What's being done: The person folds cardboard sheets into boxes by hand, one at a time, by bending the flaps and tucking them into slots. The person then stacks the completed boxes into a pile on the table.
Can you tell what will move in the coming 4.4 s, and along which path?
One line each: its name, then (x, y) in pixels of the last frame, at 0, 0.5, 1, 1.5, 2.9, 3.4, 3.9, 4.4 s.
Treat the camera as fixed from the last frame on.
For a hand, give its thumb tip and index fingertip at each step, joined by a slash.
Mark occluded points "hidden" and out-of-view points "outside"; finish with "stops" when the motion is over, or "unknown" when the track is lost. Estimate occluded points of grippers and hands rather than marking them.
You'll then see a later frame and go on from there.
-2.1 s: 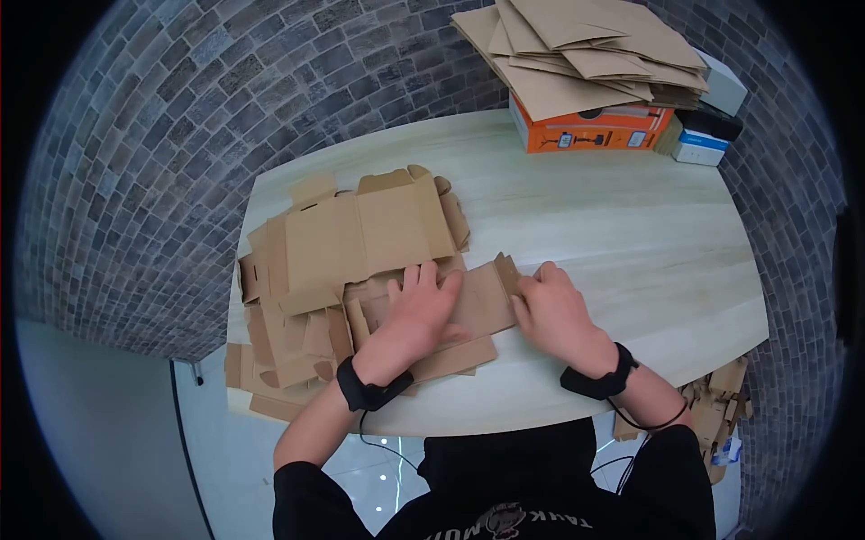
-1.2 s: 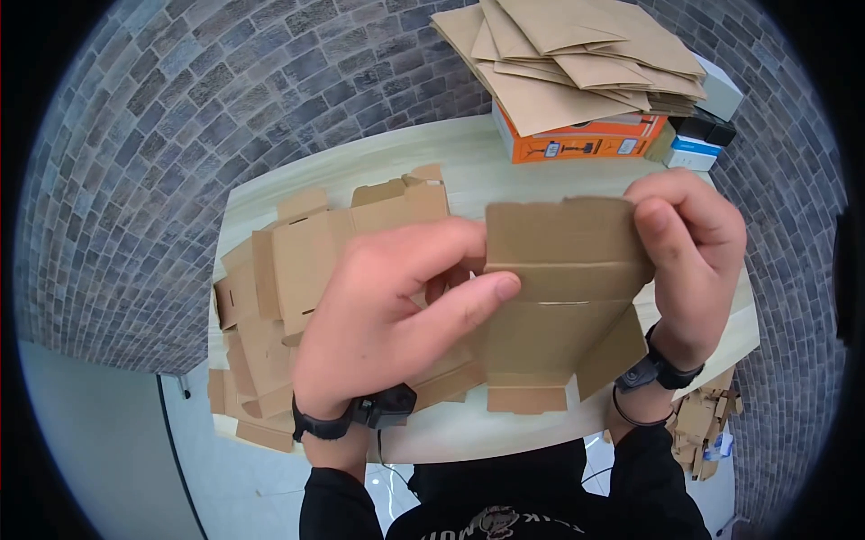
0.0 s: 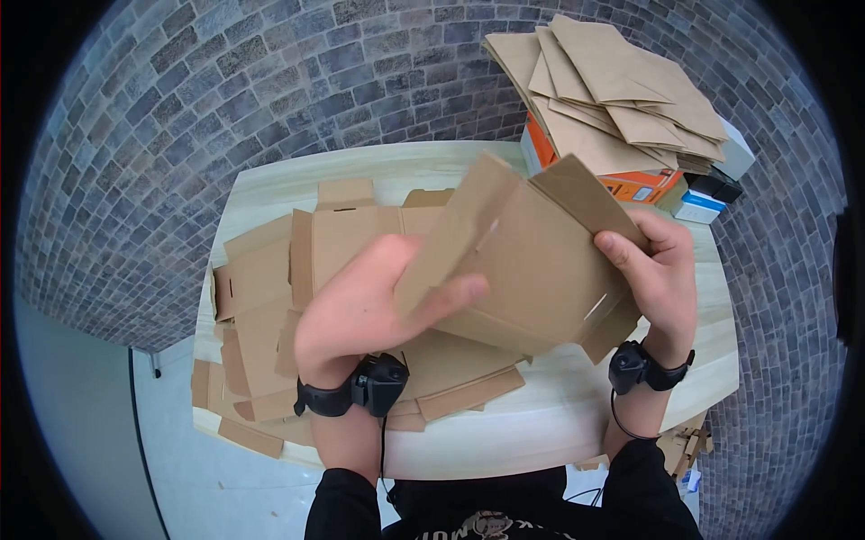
brown cardboard box blank: (527, 263) (488, 218) (517, 226) (512, 216) (475, 216) (485, 208) (507, 152) (544, 193)
left hand: (486, 291)/(476, 264) (416, 175)/(416, 171) (474, 267)/(482, 239) (461, 208)/(457, 197) (376, 170)/(388, 172) (389, 173)/(377, 154) (417, 185)/(424, 149) (563, 310)/(462, 111)
right hand: (602, 239)/(594, 231) (629, 198)/(578, 215) (602, 225)/(586, 216) (571, 218)/(556, 187) (605, 253)/(585, 158) (563, 326)/(581, 166) (616, 221)/(593, 160) (623, 184)/(601, 174)

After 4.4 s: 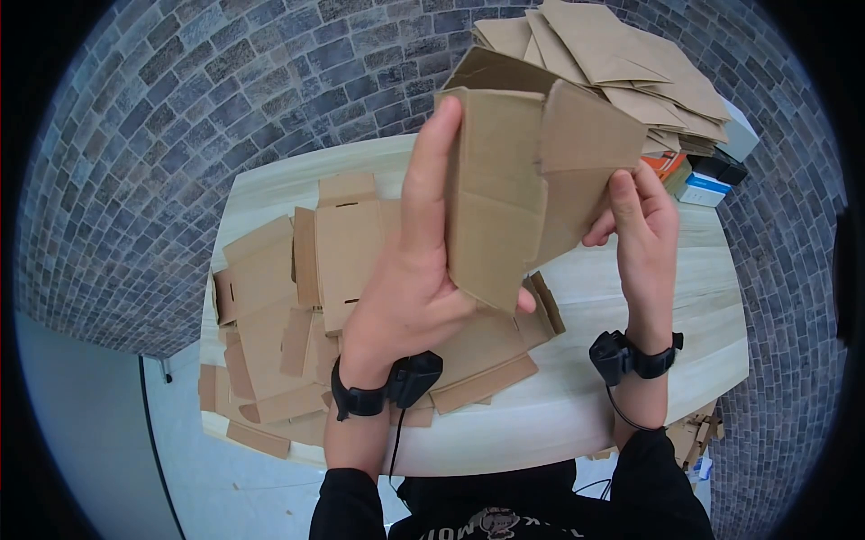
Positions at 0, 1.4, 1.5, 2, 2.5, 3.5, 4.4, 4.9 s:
brown cardboard box blank: (534, 182) (494, 349) (496, 349) (556, 252) (521, 215) (489, 244) (472, 239) (472, 239)
left hand: (553, 310)/(437, 100) (462, 279)/(504, 253) (479, 290)/(521, 262) (377, 237)/(455, 179) (380, 163)/(425, 134) (424, 181)/(436, 159) (362, 157)/(403, 156) (358, 159)/(397, 153)
right hand: (621, 169)/(598, 159) (552, 300)/(525, 247) (531, 300)/(516, 270) (654, 167)/(638, 173) (641, 198)/(638, 127) (584, 226)/(594, 162) (524, 362)/(538, 193) (528, 362)/(557, 193)

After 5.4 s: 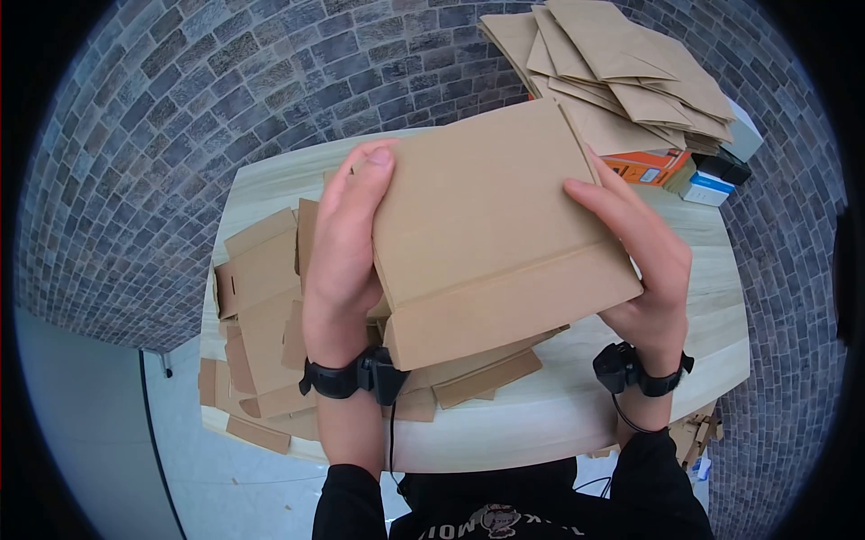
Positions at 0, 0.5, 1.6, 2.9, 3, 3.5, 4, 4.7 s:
brown cardboard box blank: (493, 227) (498, 227) (496, 232) (466, 235) stops
right hand: (570, 253)/(575, 184) (580, 252)/(576, 183) (584, 264)/(567, 188) (536, 298)/(528, 197) (538, 297)/(530, 195) (542, 294)/(532, 199) (550, 289)/(528, 199) (536, 295)/(532, 193)

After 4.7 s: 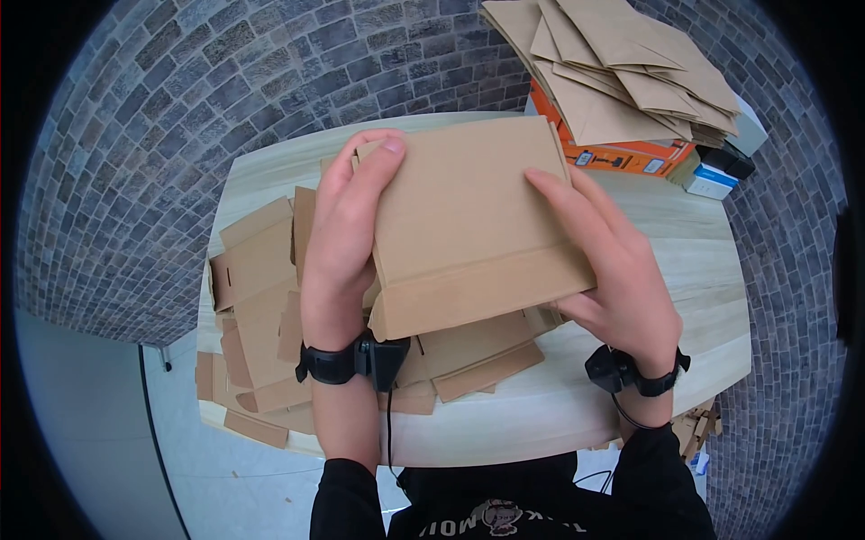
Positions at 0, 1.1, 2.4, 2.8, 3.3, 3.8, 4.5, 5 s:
brown cardboard box blank: (470, 223) (476, 202) (486, 203) (483, 206) (478, 215) (476, 209) (475, 208) (456, 212)
left hand: (394, 141)/(409, 137) (366, 133)/(388, 125) (351, 136)/(390, 131) (348, 133)/(388, 130) (345, 134)/(381, 132) (343, 138)/(380, 135) (349, 136)/(381, 138) (341, 138)/(367, 139)
right hand: (541, 286)/(540, 177) (551, 280)/(582, 139) (575, 229)/(633, 196) (578, 230)/(638, 210) (564, 236)/(611, 230) (561, 233)/(599, 250) (562, 231)/(592, 245) (533, 240)/(555, 229)

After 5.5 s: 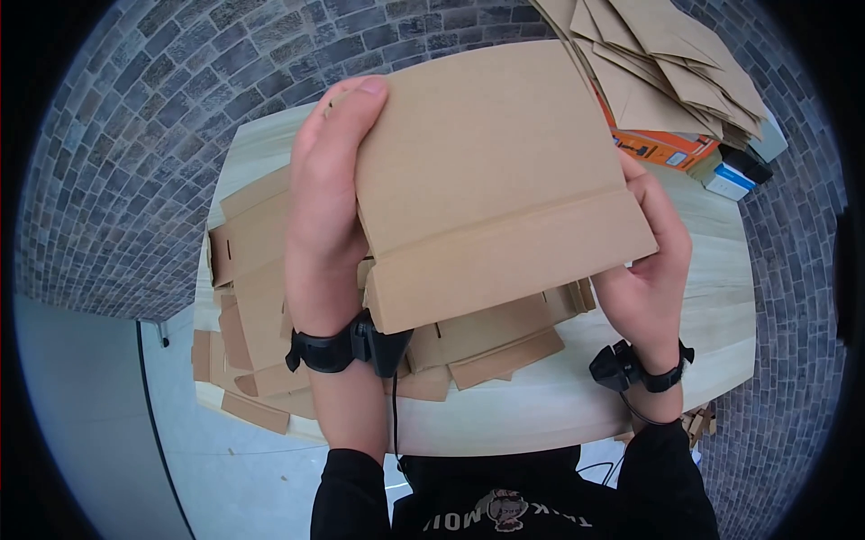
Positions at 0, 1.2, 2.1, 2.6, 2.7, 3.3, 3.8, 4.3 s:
brown cardboard box blank: (496, 180) (488, 180) (465, 170) (507, 171) (513, 170) (517, 175) (527, 177) (519, 175)
right hand: (584, 225)/(606, 213) (580, 232)/(593, 207) (565, 231)/(570, 189) (625, 226)/(612, 195) (628, 220)/(618, 195) (638, 210)/(639, 185) (643, 211)/(652, 176) (632, 211)/(641, 173)

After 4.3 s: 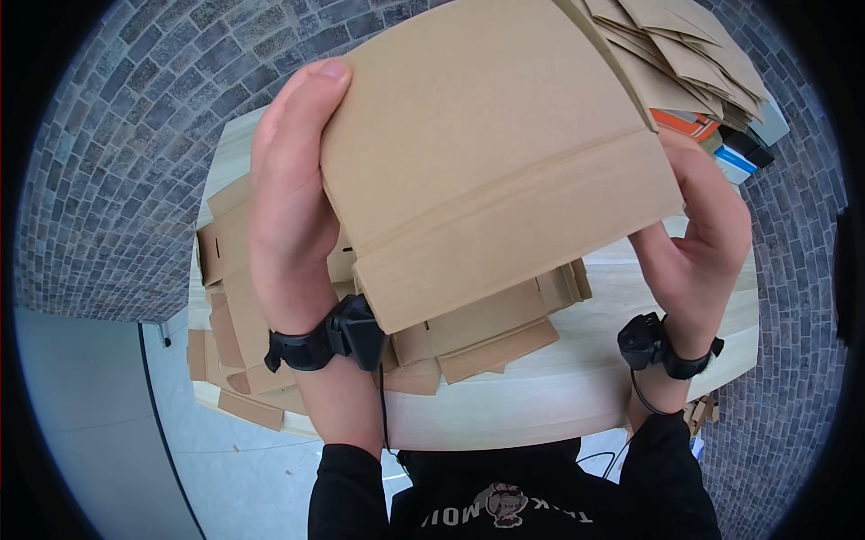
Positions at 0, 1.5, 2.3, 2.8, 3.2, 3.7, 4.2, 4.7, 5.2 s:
brown cardboard box blank: (493, 155) (496, 161) (499, 161) (502, 158) (482, 157) (453, 159) (434, 153) (513, 156) (542, 163)
left hand: (332, 70)/(372, 71) (334, 63)/(381, 71) (338, 60)/(385, 66) (338, 60)/(388, 68) (331, 61)/(376, 69) (296, 66)/(338, 68) (304, 68)/(342, 74) (354, 65)/(397, 73) (350, 59)/(395, 63)
right hand: (626, 193)/(635, 149) (625, 191)/(636, 154) (638, 200)/(641, 172) (634, 191)/(639, 166) (610, 201)/(611, 167) (588, 197)/(595, 176) (575, 192)/(582, 171) (645, 197)/(649, 174) (665, 189)/(667, 169)

